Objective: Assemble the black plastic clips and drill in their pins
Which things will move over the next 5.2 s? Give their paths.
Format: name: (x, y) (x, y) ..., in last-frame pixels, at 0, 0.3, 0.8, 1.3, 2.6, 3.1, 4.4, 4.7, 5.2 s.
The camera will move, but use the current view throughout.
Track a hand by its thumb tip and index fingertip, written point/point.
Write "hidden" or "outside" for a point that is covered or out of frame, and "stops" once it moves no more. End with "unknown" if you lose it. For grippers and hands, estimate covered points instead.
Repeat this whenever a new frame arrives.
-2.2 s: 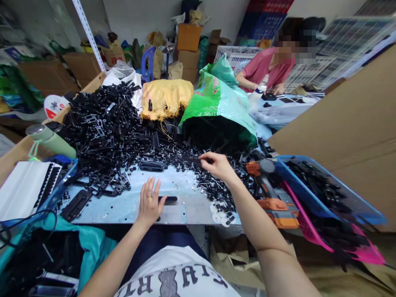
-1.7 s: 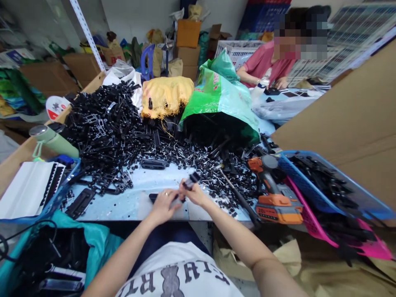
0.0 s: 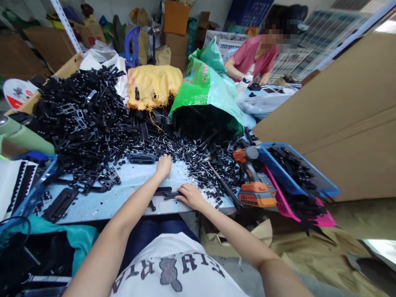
black plastic clip body: (163, 191) (163, 191) (163, 191) (156, 191) (152, 195) (158, 191) (150, 184) (141, 169) (141, 169)
black plastic clip body: hidden hidden hidden hidden hidden hidden (138, 135) (139, 129) (151, 163)
long black plastic strip: (174, 196) (177, 196) (177, 196) (177, 196) (177, 196) (167, 196) (155, 187) hidden hidden
short black plastic lever: (152, 205) (152, 205) (152, 205) (147, 201) (149, 197) hidden hidden hidden hidden
left hand: (170, 161)/(171, 160) (171, 166)/(170, 167) (138, 189)/(138, 193) (142, 187)/(140, 194) (152, 199)/(151, 204) (168, 200)/(165, 187) (161, 192)/(155, 177) (140, 149)/(140, 144) (135, 147)/(136, 144)
right hand: (177, 199)/(179, 193) (186, 161)/(185, 159) (173, 176)/(171, 175) (171, 189)/(169, 189) (151, 194)/(139, 190) (173, 197)/(168, 187) (146, 156)/(146, 153) (139, 136)/(144, 128) (151, 165)/(148, 160)

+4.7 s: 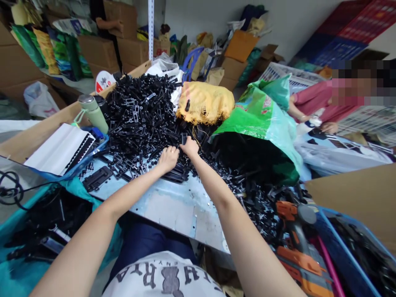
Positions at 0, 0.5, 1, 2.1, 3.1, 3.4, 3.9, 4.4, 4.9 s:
black plastic clip body: (184, 139) (189, 177) (188, 203) (182, 209) (182, 209) (181, 209) (187, 210) stops
long black plastic strip: hidden hidden hidden (211, 153) (187, 216) (187, 213) (189, 215) (200, 217) (200, 217)
short black plastic lever: hidden (176, 149) (172, 195) (171, 210) hidden hidden (176, 217) stops
left hand: (178, 157)/(180, 152) (175, 153)/(176, 151) (169, 197)/(173, 189) (170, 206)/(172, 191) (189, 222)/(187, 205) (187, 218)/(185, 204) (199, 197)/(201, 188) (194, 184)/(195, 183) (169, 200)/(171, 199)
right hand: (180, 145)/(187, 138) (187, 178)/(184, 171) (188, 208)/(187, 197) (211, 162)/(208, 156) (192, 222)/(195, 218) (193, 219)/(195, 214) (194, 219)/(196, 213) (217, 175)/(216, 170) (222, 173)/(218, 169)

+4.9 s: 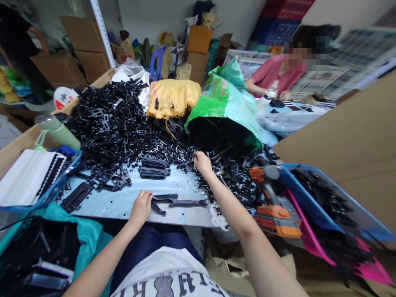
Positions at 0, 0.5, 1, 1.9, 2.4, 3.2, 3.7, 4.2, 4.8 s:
black plastic clip body: (165, 198) (165, 198) (165, 198) (159, 199) (163, 198) (165, 199) (165, 198) (165, 227) (153, 180)
long black plastic strip: (188, 203) (188, 203) (188, 203) (188, 203) (175, 203) (182, 201) (179, 202) (178, 225) hidden
left hand: (150, 195)/(153, 194) (148, 192)/(150, 191) (146, 195)/(149, 193) (147, 201)/(153, 195) (156, 198)/(155, 190) (177, 208)/(172, 195) (169, 202)/(163, 200) (149, 233)/(166, 208) (148, 174)/(146, 165)
right hand: (195, 157)/(192, 154) (188, 190)/(186, 182) (182, 179)/(181, 179) (174, 193)/(174, 195) (179, 205)/(175, 195) (179, 206)/(174, 196) (181, 207)/(189, 201) (160, 207)/(156, 194) (167, 135)/(167, 131)

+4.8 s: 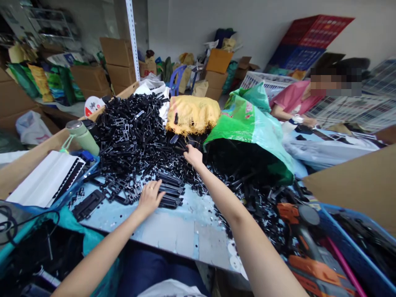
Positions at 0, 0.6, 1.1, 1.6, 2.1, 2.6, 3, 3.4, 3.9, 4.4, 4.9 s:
black plastic clip body: (182, 148) (220, 179) (210, 216) (209, 231) (200, 230) (187, 224) (189, 239) (184, 233) (179, 232) (178, 236) (185, 237)
long black plastic strip: hidden hidden hidden hidden hidden hidden hidden (239, 177) (197, 245) (194, 242) (198, 248)
short black plastic lever: hidden (157, 156) (182, 215) (184, 229) (185, 230) (179, 219) (178, 235) (176, 249) (176, 247) (175, 246) (174, 244)
left hand: (163, 194)/(162, 183) (159, 154)/(153, 157) (169, 196)/(169, 189) (181, 229)/(183, 218) (187, 226)/(188, 215) (177, 216)/(178, 206) (174, 238)/(183, 227) (171, 230)/(182, 224) (191, 244)/(188, 228) (190, 249)/(185, 233) (199, 191)/(200, 190)
right hand: (187, 153)/(186, 149) (215, 173)/(215, 168) (202, 205)/(198, 198) (202, 211)/(197, 200) (190, 229)/(186, 211) (180, 222)/(179, 204) (231, 175)/(239, 167) (236, 170)/(238, 168) (197, 252)/(200, 246) (198, 248)/(201, 240) (204, 240)/(205, 233)

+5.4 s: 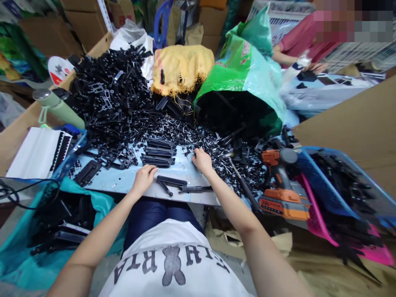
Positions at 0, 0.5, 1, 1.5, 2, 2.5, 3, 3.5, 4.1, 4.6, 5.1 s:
black plastic clip body: (172, 181) (172, 184) (173, 186) (171, 185) (173, 183) (173, 185) (169, 184) (165, 185) (173, 204) (157, 171) (151, 173)
long black plastic strip: (196, 189) (196, 189) (196, 189) (187, 190) (185, 187) (185, 188) (179, 189) (174, 188) (180, 199) hidden hidden
left hand: (156, 168)/(158, 169) (161, 178)/(161, 176) (169, 185)/(171, 176) (182, 192)/(181, 181) (184, 193)/(181, 182) (184, 194)/(181, 182) (170, 178)/(163, 181) (164, 179)/(156, 181) (164, 217)/(172, 191) (158, 173)/(159, 163) (151, 117)/(156, 111)
right hand: (195, 156)/(194, 154) (188, 184)/(186, 182) (188, 183)/(187, 185) (188, 189)/(183, 183) (189, 192)/(184, 184) (190, 192)/(184, 183) (179, 191)/(190, 186) (173, 197)/(183, 185) (159, 185)/(157, 176) (160, 112)/(160, 109) (163, 106)/(164, 103)

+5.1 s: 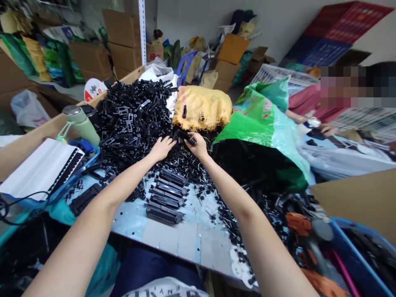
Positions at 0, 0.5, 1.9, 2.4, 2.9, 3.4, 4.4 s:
black plastic clip body: (189, 139) (218, 172) (198, 256) (201, 228) (206, 249) (203, 254) (200, 258)
short black plastic lever: hidden (174, 164) (172, 227) (180, 235) (194, 245) (196, 249) hidden
left hand: (169, 149)/(175, 144) (176, 168)/(177, 161) (170, 234)/(173, 222) (181, 239)/(183, 226) (195, 251)/(197, 234) (196, 250)/(199, 236) (187, 248)/(196, 246)
right hand: (185, 142)/(185, 139) (225, 155)/(215, 162) (195, 261)/(187, 242) (198, 230)/(204, 216) (204, 256)/(199, 230) (197, 258)/(197, 232) (280, 215)/(284, 212)

